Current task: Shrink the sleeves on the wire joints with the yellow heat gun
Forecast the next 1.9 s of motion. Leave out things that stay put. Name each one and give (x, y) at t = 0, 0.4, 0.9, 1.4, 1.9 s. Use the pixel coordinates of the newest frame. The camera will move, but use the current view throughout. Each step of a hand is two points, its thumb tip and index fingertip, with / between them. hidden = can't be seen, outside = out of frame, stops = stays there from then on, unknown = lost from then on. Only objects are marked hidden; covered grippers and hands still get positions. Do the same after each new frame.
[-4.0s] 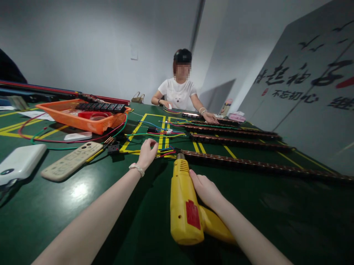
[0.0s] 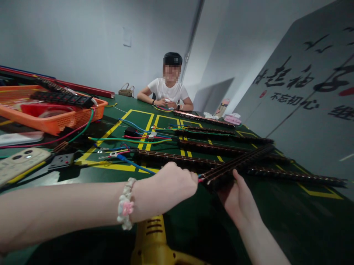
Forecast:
black socket rail with coloured wires: (238, 163) (237, 162) (234, 161) (227, 168) (225, 165)
left hand: (187, 183)/(186, 180) (159, 178)/(154, 180) (156, 175)/(159, 173) (120, 173)/(136, 173) (184, 201)/(182, 176)
right hand: (227, 170)/(221, 166) (220, 162)/(218, 161) (232, 158)/(228, 156) (221, 166)/(219, 161) (198, 169)/(196, 164)

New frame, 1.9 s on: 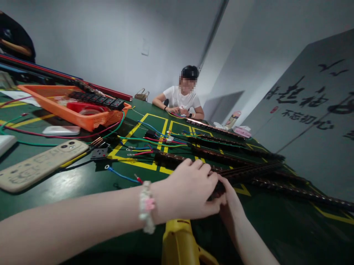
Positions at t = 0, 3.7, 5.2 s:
yellow heat gun: (180, 244) (165, 241) (169, 242)
black socket rail with coloured wires: (243, 175) (240, 201) (245, 205)
left hand: (218, 198)/(211, 178) (143, 167)/(141, 170) (141, 166)/(142, 169)
right hand: (218, 176)/(215, 170) outside/(171, 220) outside/(180, 209)

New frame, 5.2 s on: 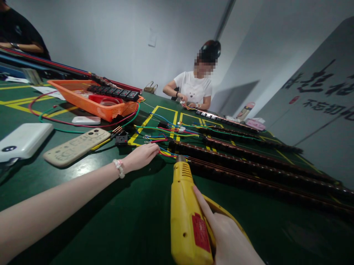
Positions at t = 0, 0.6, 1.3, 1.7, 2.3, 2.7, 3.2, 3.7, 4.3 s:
yellow heat gun: (188, 213) (187, 213) (159, 211) (155, 213) (160, 214) (180, 213) (190, 215) (181, 213) (154, 206)
black socket rail with coloured wires: (260, 185) (264, 188) (274, 192) (277, 193) (272, 194) (265, 193) (271, 194) (270, 192) (260, 190)
right hand: outside/(198, 187) outside/(198, 188) outside/(173, 184) outside/(169, 182) outside/(171, 182) outside/(191, 185) outside/(200, 189) outside/(193, 185) (149, 261)/(167, 176)

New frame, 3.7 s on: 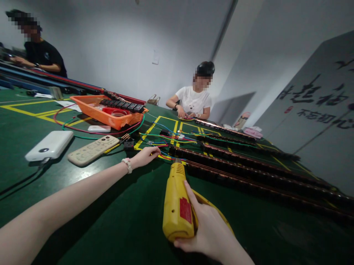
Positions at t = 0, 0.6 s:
yellow heat gun: (178, 204) (156, 196)
black socket rail with coloured wires: (254, 188) (247, 187)
right hand: (177, 245)/(188, 181) (151, 237)/(167, 173)

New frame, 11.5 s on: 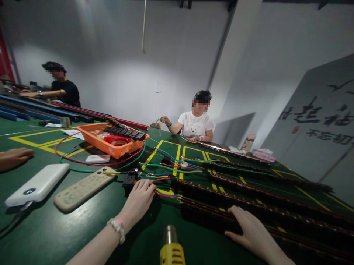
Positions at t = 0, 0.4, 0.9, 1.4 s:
yellow heat gun: (172, 254) (172, 254) outside outside
right hand: (226, 230)/(226, 210) (226, 229)/(227, 212) outside (194, 259)/(189, 252)

